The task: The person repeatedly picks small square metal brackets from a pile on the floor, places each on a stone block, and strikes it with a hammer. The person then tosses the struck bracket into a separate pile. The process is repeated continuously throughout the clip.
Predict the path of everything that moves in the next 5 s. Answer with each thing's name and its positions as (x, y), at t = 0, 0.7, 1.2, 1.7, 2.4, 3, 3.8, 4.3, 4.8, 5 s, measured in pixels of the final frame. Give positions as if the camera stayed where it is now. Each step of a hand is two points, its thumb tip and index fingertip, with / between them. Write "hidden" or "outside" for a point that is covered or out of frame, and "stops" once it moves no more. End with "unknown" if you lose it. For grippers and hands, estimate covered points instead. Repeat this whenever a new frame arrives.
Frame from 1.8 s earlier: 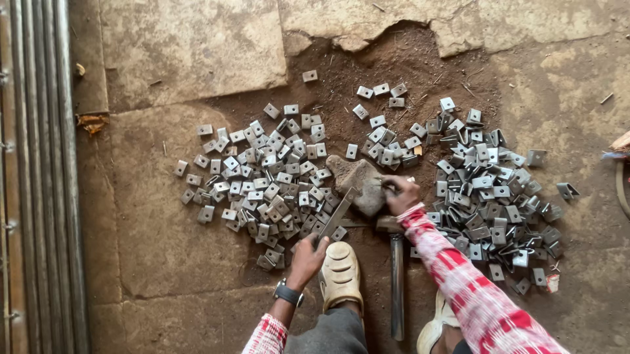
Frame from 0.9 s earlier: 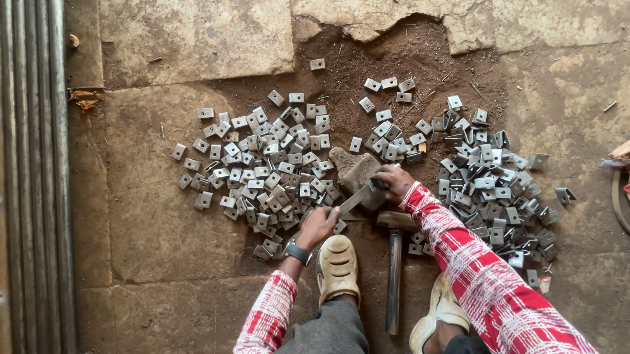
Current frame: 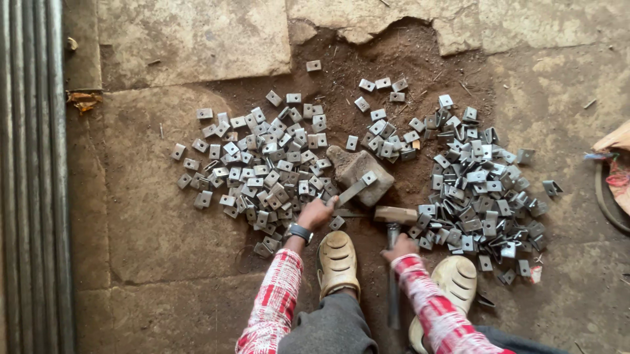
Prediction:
steel-handled hammer: (394, 252) (567, 204) (417, 181) (390, 196) (400, 187) (396, 186) (406, 245) (393, 250) stops
flat metal bar: (351, 192) (354, 192) (354, 191) (354, 193) (354, 191) (358, 194) (358, 192) (356, 154) (336, 170) (333, 175)
small metal bracket: (369, 178) (372, 177) (371, 177) (369, 178) (370, 177) (372, 178) (373, 175) (380, 118) stops
left hand: (337, 195)/(323, 208) (341, 198)/(332, 212) (343, 197)/(335, 211) (342, 199)/(332, 210) (343, 195)/(334, 209) (344, 199)/(334, 212) (348, 200)/(341, 215) (338, 184)/(336, 178) (323, 192)/(318, 192) (321, 196)/(318, 198)
right hand: (381, 250)/(401, 236) (438, 203)/(464, 175) (397, 187)/(419, 160) (388, 198)/(401, 177) (390, 198)/(408, 172) (391, 198)/(403, 173) (392, 250)/(405, 236) (405, 222)/(416, 224) (443, 134)/(442, 127) (443, 136)/(442, 133)

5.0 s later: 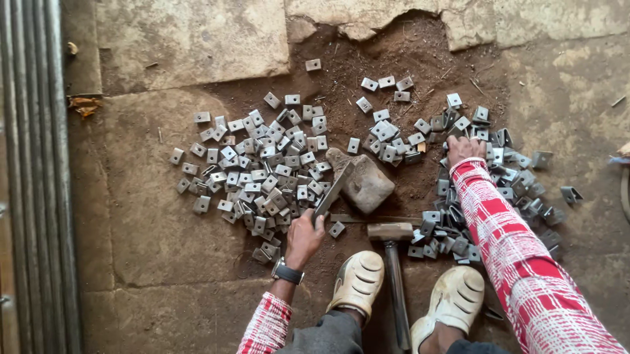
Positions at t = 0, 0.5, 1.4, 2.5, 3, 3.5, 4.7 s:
steel-handled hammer: (394, 270) (394, 270) (394, 270) (403, 271) (560, 217) (458, 181) (423, 188)
flat metal bar: (333, 193) (331, 206) (349, 201) stops
small metal bracket: (454, 144) (396, 178) (372, 184) stops
left hand: (319, 216)/(316, 216) (315, 230)/(313, 228) (331, 207)/(331, 219) (337, 208)/(325, 224) (338, 206)/(326, 218) stops
right hand: (453, 149)/(453, 146) (399, 175)/(406, 163) (381, 190)/(368, 175) (385, 257)/(389, 253) (410, 212)/(438, 186) (429, 194)/(446, 183) (408, 189)/(416, 179)

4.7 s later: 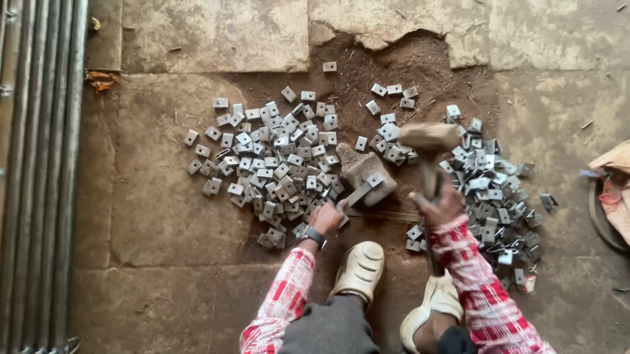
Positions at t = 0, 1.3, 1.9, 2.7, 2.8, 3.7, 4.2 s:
steel-handled hammer: (430, 177) (393, 252) stops
flat metal bar: (358, 194) (374, 160) (320, 186) (322, 195) (323, 195) (342, 192) (353, 185)
small metal bracket: (375, 180) (402, 132) hidden hidden hidden hidden hidden
small metal bracket: hidden hidden hidden (436, 121) (432, 139) (374, 174) (371, 174)
left hand: (344, 201)/(332, 209) (351, 185)/(348, 182) (306, 208)/(305, 215) (307, 219)/(307, 225) (307, 218)/(308, 224) (324, 207)/(319, 218) (337, 191)/(323, 207)
right hand: (416, 178)/(425, 167) (402, 229)/(408, 230) (427, 130)/(426, 123) (430, 137)/(437, 135) (430, 132)/(438, 133) (381, 179)/(376, 168) (379, 180)/(367, 166)

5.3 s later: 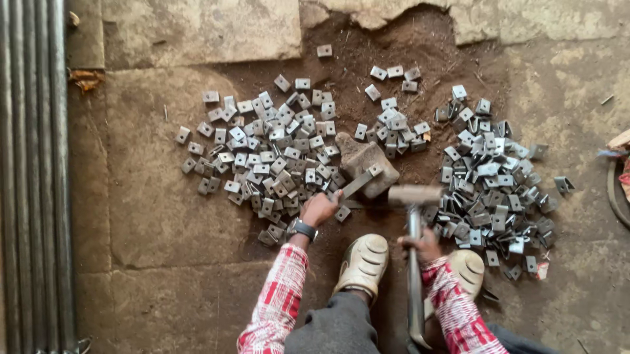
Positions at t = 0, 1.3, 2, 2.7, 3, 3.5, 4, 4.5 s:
steel-handled hammer: (414, 242) (406, 187) (409, 181) (437, 172) (463, 165) (409, 240) (398, 246) (398, 246)
flat metal bar: (356, 184) (358, 182) (356, 181) (355, 185) (357, 182) (356, 178) (369, 157) (329, 180)
small metal bracket: (375, 170) (376, 168) (376, 167) (376, 170) (377, 167) (379, 158) (423, 75) (423, 75)
left hand: (340, 190)/(327, 205) (342, 189)/(330, 202) (342, 188)/(331, 202) (341, 188)/(330, 201) (343, 189)/(330, 203) (348, 187)/(338, 194) (351, 178)/(344, 180) (312, 202)/(308, 208)
right hand: (401, 235)/(404, 226) (403, 189)/(419, 174) (395, 198)/(413, 170) (423, 184)/(436, 177) (417, 177)/(441, 160) (393, 246)/(406, 233) (415, 204)/(418, 204) (447, 101)/(465, 101)

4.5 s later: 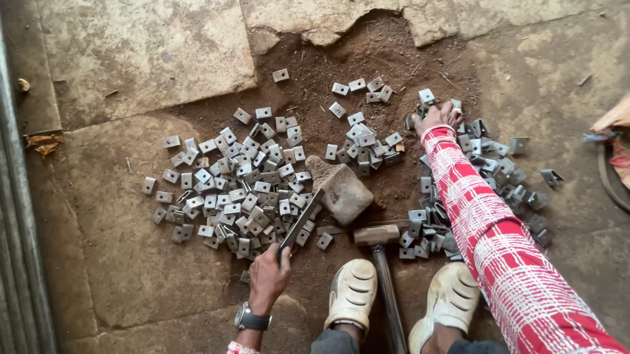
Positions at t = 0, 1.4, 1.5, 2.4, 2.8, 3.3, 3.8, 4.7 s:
steel-handled hammer: (384, 275) (384, 275) (384, 275) (395, 265) (532, 192) (446, 174) (397, 194) (418, 197)
flat metal bar: (301, 221) (330, 211) (331, 211) (332, 214) (330, 208) (333, 214) stops
small metal bracket: (455, 106) (348, 195) (349, 195) (348, 196) (346, 190) (348, 194) stops
left hand: (285, 248)/(283, 255) (313, 222)/(302, 236) (314, 222)/(302, 236) (317, 226)/(313, 250) (314, 223)/(309, 237) (320, 226)/(313, 242) stops
right hand: (414, 117)/(433, 114) (369, 198)/(364, 187) (384, 233)/(394, 214) (378, 264)/(384, 253) (388, 215)/(407, 193) (412, 197)/(432, 167) (384, 211)/(403, 180) (385, 206)/(406, 188)

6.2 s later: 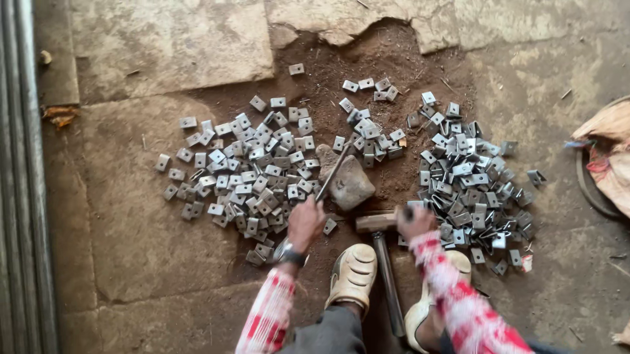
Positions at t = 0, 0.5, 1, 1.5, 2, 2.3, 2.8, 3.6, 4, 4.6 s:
steel-handled hammer: (384, 261) (384, 261) (384, 261) (384, 261) (384, 261) (384, 261) (384, 261) (398, 256) (462, 187) (409, 179)
flat metal bar: (332, 174) (304, 191) (309, 196) (326, 209) (327, 205) (333, 202) (334, 194) stops
small metal bracket: (429, 98) (425, 80) (432, 104) (361, 180) (358, 179) stops
left hand: (319, 202)/(316, 206) (287, 221)/(294, 214) (293, 227)/(301, 221) (307, 230)/(308, 233) (313, 216)/(310, 219) (317, 212)/(317, 219) (318, 202)/(312, 224) (322, 203)/(315, 225) (323, 200)/(313, 217) (324, 204)/(316, 216)
right hand: (397, 207)/(406, 212) (417, 87)/(430, 73) (430, 106)/(430, 96) (364, 177)/(365, 172) (366, 183)/(357, 171) (363, 183)/(352, 172) (361, 181)/(346, 167) (381, 247)/(381, 245) (405, 219)/(414, 202) (396, 189)/(412, 167)

